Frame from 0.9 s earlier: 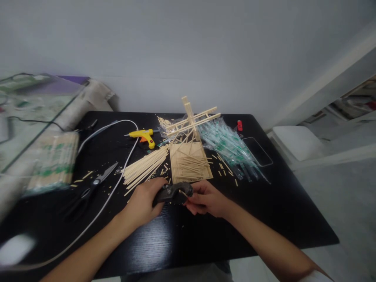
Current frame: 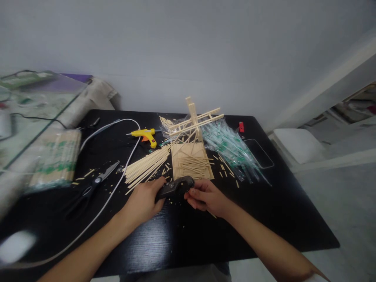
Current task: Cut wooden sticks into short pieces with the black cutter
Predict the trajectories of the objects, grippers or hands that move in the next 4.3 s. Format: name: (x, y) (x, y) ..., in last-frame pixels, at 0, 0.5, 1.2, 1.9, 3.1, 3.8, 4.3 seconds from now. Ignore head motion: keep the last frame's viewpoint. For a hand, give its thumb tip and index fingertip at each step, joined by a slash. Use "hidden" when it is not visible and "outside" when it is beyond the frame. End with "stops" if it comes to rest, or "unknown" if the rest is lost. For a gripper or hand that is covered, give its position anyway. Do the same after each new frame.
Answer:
black cutter: (175, 187) (175, 195) (174, 187) (173, 188) (174, 184) (158, 171) (161, 175)
wooden stick: (204, 206) (202, 211) (204, 208) (199, 204) (201, 202) (200, 205) (196, 207)
left hand: (160, 194)/(162, 194) (158, 201)/(171, 191) (160, 195)/(162, 196) (158, 195)/(166, 189) (163, 192)/(161, 195) (171, 183)/(170, 185) (173, 188)/(173, 191)
right hand: (189, 190)/(186, 198) (193, 200)/(189, 213) (190, 190)/(186, 201) (188, 194)/(188, 198) (188, 186)/(185, 195) (185, 187)/(179, 194) (180, 195)/(179, 199)

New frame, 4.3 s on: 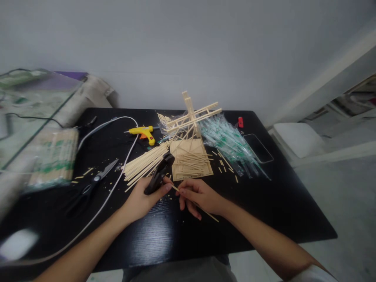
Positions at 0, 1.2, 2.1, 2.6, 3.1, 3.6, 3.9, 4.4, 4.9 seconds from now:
black cutter: (160, 172) (155, 167) (166, 168) (170, 170) (158, 174) (160, 184) (163, 181) (163, 176) (150, 178)
wooden stick: (194, 203) (193, 200) (184, 235) (194, 237) (178, 184) stops
left hand: (172, 184)/(172, 187) (169, 179)/(165, 182) (176, 186)/(170, 188) (178, 186)/(169, 195) (174, 184)/(170, 183) (177, 186)/(169, 188) (180, 187)/(172, 187) (182, 185)/(173, 185) (154, 187)/(148, 179)
right hand: (179, 191)/(178, 195) (180, 187)/(178, 190) (176, 206)/(178, 195) (181, 203)/(173, 201) (178, 186)/(178, 185) (178, 186)/(178, 187) (177, 187)/(175, 184) (178, 187)/(176, 179) (177, 186)/(179, 188)

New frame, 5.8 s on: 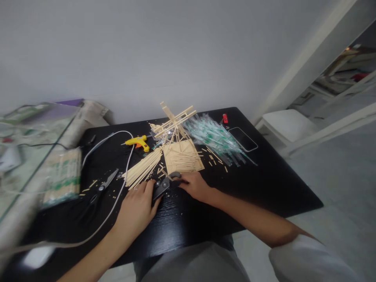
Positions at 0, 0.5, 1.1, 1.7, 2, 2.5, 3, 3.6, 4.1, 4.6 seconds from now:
black cutter: (164, 185) (165, 185) (165, 185) (165, 186) (165, 185) (165, 185) (164, 180) (157, 167) (164, 173) (165, 177)
wooden stick: (172, 179) (172, 179) (172, 178) (172, 179) (172, 179) (171, 178) (169, 173) (182, 172) (176, 179) (175, 181)
left hand: (158, 193)/(155, 186) (155, 194)/(153, 192) (156, 194)/(154, 189) (154, 195)/(155, 189) (154, 195)/(155, 188) (151, 196)/(153, 190) (147, 190)/(152, 181) (153, 172)/(149, 177) (158, 178)/(154, 179) (160, 181)/(154, 188)
right hand: (175, 184)/(175, 185) (175, 185)/(174, 178) (175, 185)/(175, 179) (176, 184)/(178, 181) (176, 184)/(178, 181) (176, 185)/(177, 180) (174, 181)/(176, 176) (181, 172)/(179, 174) (176, 178)/(175, 176) (173, 184)/(174, 184)

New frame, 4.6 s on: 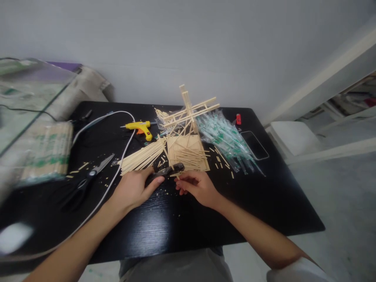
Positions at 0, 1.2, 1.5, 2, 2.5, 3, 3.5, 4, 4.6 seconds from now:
black cutter: (166, 172) (169, 177) (168, 176) (168, 181) (157, 159) (150, 160) (159, 165) (164, 167) (163, 183)
wooden stick: (178, 179) (179, 183) (179, 182) (180, 189) (181, 190) (177, 216) (175, 204) (175, 203) (178, 189)
wooden stick: (162, 149) (162, 149) (162, 149) (162, 149) (162, 149) (161, 186) (170, 197) (172, 200) (178, 189)
left hand: (161, 176)/(152, 182) (162, 181)/(157, 180) (162, 179)/(153, 182) (166, 184)/(151, 188) (155, 164)/(144, 175) (160, 170)/(156, 177) (168, 176)/(162, 184) (173, 180)/(167, 186) (175, 196)/(169, 183)
right hand: (176, 183)/(176, 182) (176, 187)/(177, 189) (175, 189)/(178, 173) (177, 192)/(172, 176) (178, 191)/(175, 172) (175, 226)/(163, 205) (172, 199)/(170, 192) (170, 202)/(170, 190) (176, 184)/(176, 173)

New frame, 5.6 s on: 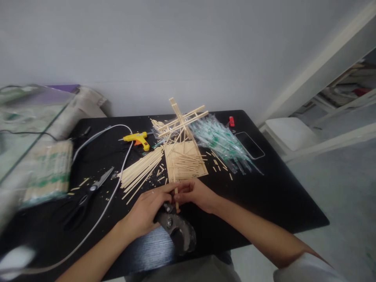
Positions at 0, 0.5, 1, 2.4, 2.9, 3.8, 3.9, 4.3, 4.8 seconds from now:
black cutter: (175, 226) (171, 227) (162, 230) (156, 200) (157, 201) (150, 191) (151, 193) (162, 193) (163, 194)
wooden stick: (177, 200) (177, 199) (177, 197) (171, 189) (171, 189) (173, 190) (172, 190) (175, 188) (176, 188)
wooden stick: (177, 201) (177, 200) (175, 199) (170, 189) stops
left hand: (171, 209)/(171, 206) (169, 211)/(169, 204) (167, 207)/(166, 205) (170, 194)/(165, 192) (168, 196)/(164, 193) (139, 199)/(140, 187) (140, 201)/(142, 187) (152, 201)/(150, 188) (160, 203)/(151, 190)
right hand: (174, 200)/(172, 196) (175, 199)/(174, 196) (176, 198)/(173, 195) (171, 193)/(170, 192) (171, 193)/(170, 192) (171, 193)/(171, 192) (171, 194)/(171, 193) (173, 191)/(173, 191) (174, 191)/(172, 191)

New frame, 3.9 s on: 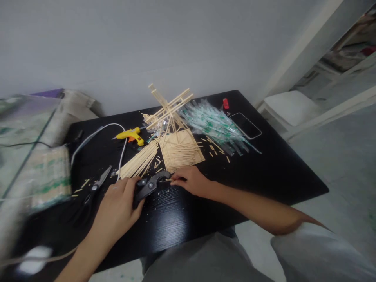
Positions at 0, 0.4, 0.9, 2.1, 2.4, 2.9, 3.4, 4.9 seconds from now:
black cutter: (151, 186) (161, 184) (162, 185) (162, 184) (162, 183) (162, 164) (165, 168) (167, 179)
wooden stick: (172, 180) (174, 178) (175, 178) (175, 178) (175, 177) (186, 151) (183, 152) hidden
wooden stick: (170, 180) (172, 179) (172, 179) (172, 178) (173, 177) (189, 154) (186, 155) (173, 178)
left hand: (140, 194)/(141, 181) (153, 193)/(149, 181) (160, 194)/(149, 182) (141, 197)/(143, 199) (143, 195)/(144, 192) (161, 172)/(152, 169) (160, 176)/(159, 172) (161, 186)/(162, 180)
right hand: (170, 184)/(171, 183) (173, 181)/(172, 181) (173, 181)/(171, 181) (172, 182)/(177, 183) (171, 182)/(175, 183) (187, 152)/(184, 149) (184, 153)/(181, 151) (175, 185)/(178, 192)

